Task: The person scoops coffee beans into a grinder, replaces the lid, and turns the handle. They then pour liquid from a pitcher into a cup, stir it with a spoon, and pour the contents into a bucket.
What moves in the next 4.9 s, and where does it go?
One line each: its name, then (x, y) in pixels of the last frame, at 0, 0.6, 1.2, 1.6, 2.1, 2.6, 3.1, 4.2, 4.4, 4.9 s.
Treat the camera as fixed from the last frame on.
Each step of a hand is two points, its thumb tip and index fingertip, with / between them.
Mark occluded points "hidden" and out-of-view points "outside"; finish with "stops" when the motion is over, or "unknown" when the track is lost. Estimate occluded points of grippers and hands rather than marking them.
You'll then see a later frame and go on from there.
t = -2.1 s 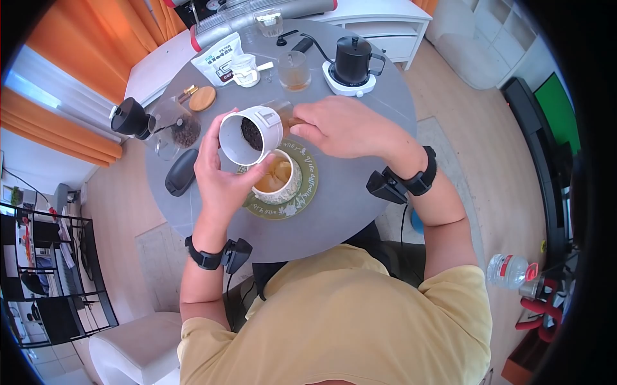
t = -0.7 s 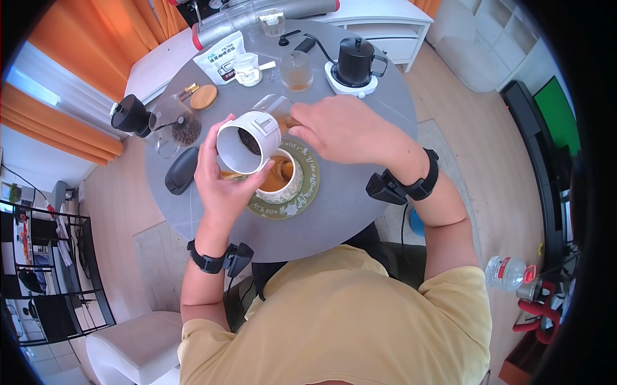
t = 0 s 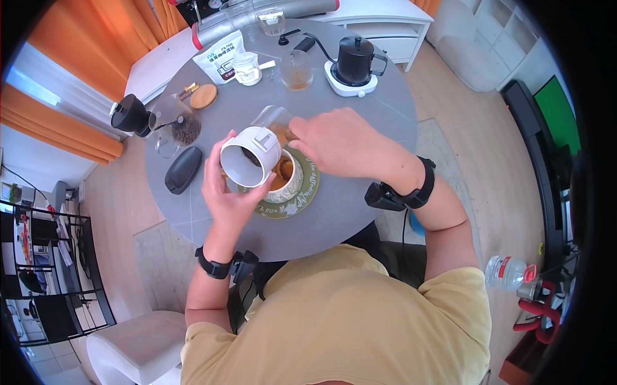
white coffee dripper: (251, 156) (249, 158) (248, 160) (249, 163) (248, 166) (248, 168) (249, 170) (263, 152) (280, 106) (303, 84)
glass pitcher with wooden handle: (272, 122) (271, 121) (268, 121) (268, 122) (266, 124) (264, 124) (265, 127) (283, 177) (286, 137) (306, 109)
left hand: (272, 174)/(229, 136) (271, 175)/(226, 139) (271, 177)/(223, 143) (271, 180)/(223, 146) (270, 184)/(222, 149) unknown
right hand: (297, 145)/(308, 136) (297, 145)/(310, 137) (296, 146)/(307, 135) (297, 146)/(308, 136) (307, 146)/(307, 138) (305, 146)/(307, 139) (306, 148)/(307, 142) (302, 159)/(308, 167) (313, 130)/(312, 144) (320, 106)/(323, 118)

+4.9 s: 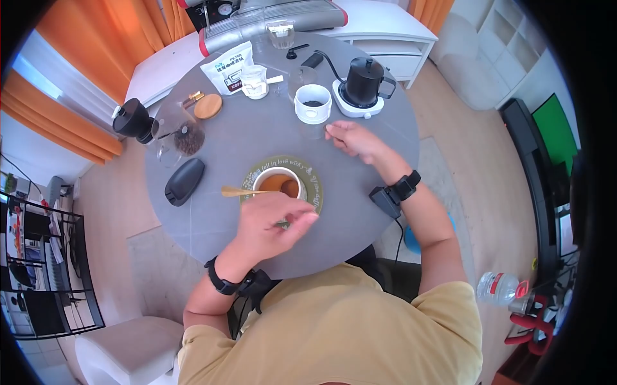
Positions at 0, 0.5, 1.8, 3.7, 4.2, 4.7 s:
gold spoon: (260, 192) (260, 192) (293, 179) (305, 166) (296, 170) (289, 182)
left hand: (308, 213)/(306, 208) (160, 156)/(185, 154) (250, 167)/(247, 173) stops
right hand: (327, 127)/(329, 139) (331, 123)/(341, 130) (296, 164)/(297, 162) (327, 137)/(321, 147) (312, 151)/(310, 153) (300, 167)/(296, 170)

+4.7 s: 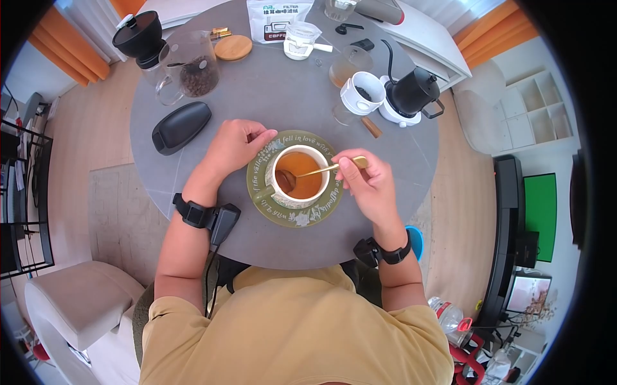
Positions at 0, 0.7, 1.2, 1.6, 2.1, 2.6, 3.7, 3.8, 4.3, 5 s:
patterned ceramic cup: (298, 176) (298, 176) (298, 176) (298, 176) (298, 176) (298, 176) (298, 176) (298, 176) (282, 144) (275, 87)
green patterned saucer: (295, 179) (295, 179) (295, 179) (295, 179) (295, 179) (295, 179) (296, 181) (297, 181) (282, 150) (273, 96)
gold spoon: (320, 170) (328, 191) (344, 151) (326, 160) (327, 168) (327, 168) (327, 168) (327, 168) (312, 140) (303, 93)
right hand: (343, 160)/(335, 161) (361, 209)/(357, 206) (376, 160)/(368, 155) (346, 185)/(344, 177) (355, 163)/(354, 163) (337, 162)/(336, 176) (341, 175)/(337, 185) (342, 177)/(337, 185) (327, 149)/(322, 160) (315, 103)/(310, 112)

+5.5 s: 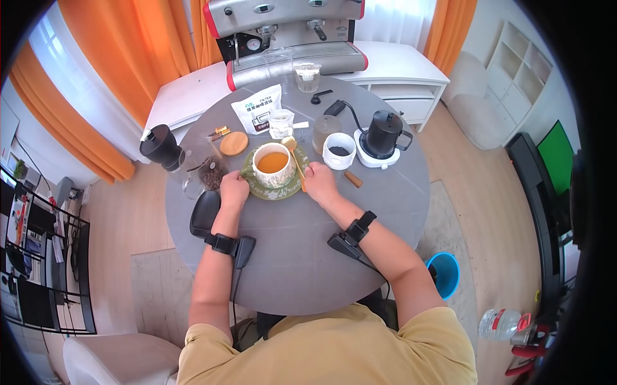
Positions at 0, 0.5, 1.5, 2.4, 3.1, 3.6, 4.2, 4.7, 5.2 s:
white coffee dripper: (338, 151) (338, 151) (338, 151) (340, 122) (326, 117) stops
glass pitcher with wooden handle: (336, 171) (336, 171) (336, 171) (336, 171) (336, 171) (336, 164) (336, 157) (227, 173) (218, 178)
left hand: (241, 177)/(246, 176) (240, 173)/(239, 172) (263, 178)/(265, 193) (265, 180)/(267, 193) (263, 179)/(266, 193) (311, 192)/(314, 198) (335, 180)/(341, 187) (227, 200)/(241, 202) (216, 204)/(230, 205)
right hand: (307, 167)/(308, 173) (307, 169)/(310, 174) (336, 163)/(357, 136) (331, 127)/(344, 114) (328, 132)/(347, 122) (343, 187)/(347, 199) (368, 166)/(362, 180) (249, 196)/(251, 181) (248, 168)/(242, 176)

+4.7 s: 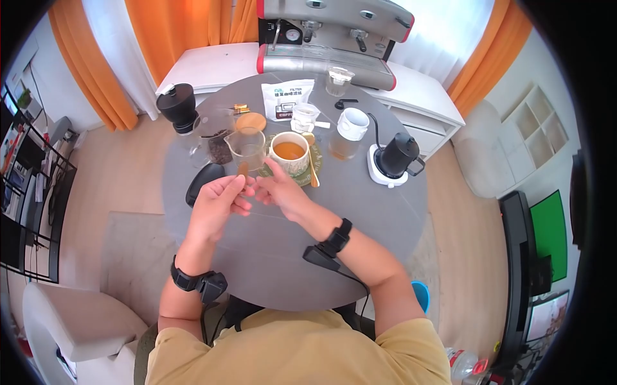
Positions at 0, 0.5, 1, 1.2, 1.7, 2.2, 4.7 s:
glass pitcher with wooden handle: (247, 150) (232, 153) (239, 152) (244, 153) (272, 153) stops
patterned ceramic cup: (289, 154) (289, 154) (286, 155) (293, 150) (307, 133) (304, 131) (294, 125)
left hand: (243, 177)/(255, 182) (229, 178)/(241, 183) (239, 174)/(249, 179) (247, 171)/(254, 178) (275, 168)/(279, 176) (280, 170)/(284, 178) (282, 168)/(289, 176)
right hand: (259, 179)/(263, 165) (265, 151)/(255, 158) (287, 160)/(279, 176) (296, 158)/(293, 174) (315, 141)/(313, 158) (310, 141)/(312, 153) (292, 141)/(310, 150)

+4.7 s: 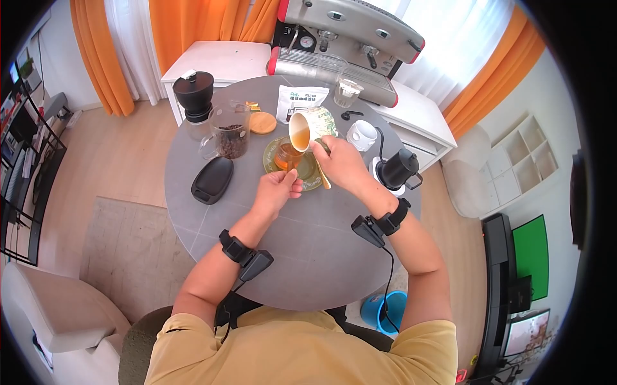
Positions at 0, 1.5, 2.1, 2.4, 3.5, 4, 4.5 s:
glass pitcher with wooden handle: (287, 156) hidden (290, 153) (291, 155) (295, 155) (299, 159) (308, 165)
patterned ceramic cup: (311, 129) (309, 129) (323, 132) (337, 139) (402, 311) (401, 309) (410, 311)
right hand: (313, 145)/(326, 155) (312, 144)/(323, 153) (340, 140)/(341, 156) (363, 144)/(366, 164) (405, 308)/(401, 317) (395, 312)/(394, 314) (417, 308)/(415, 311)

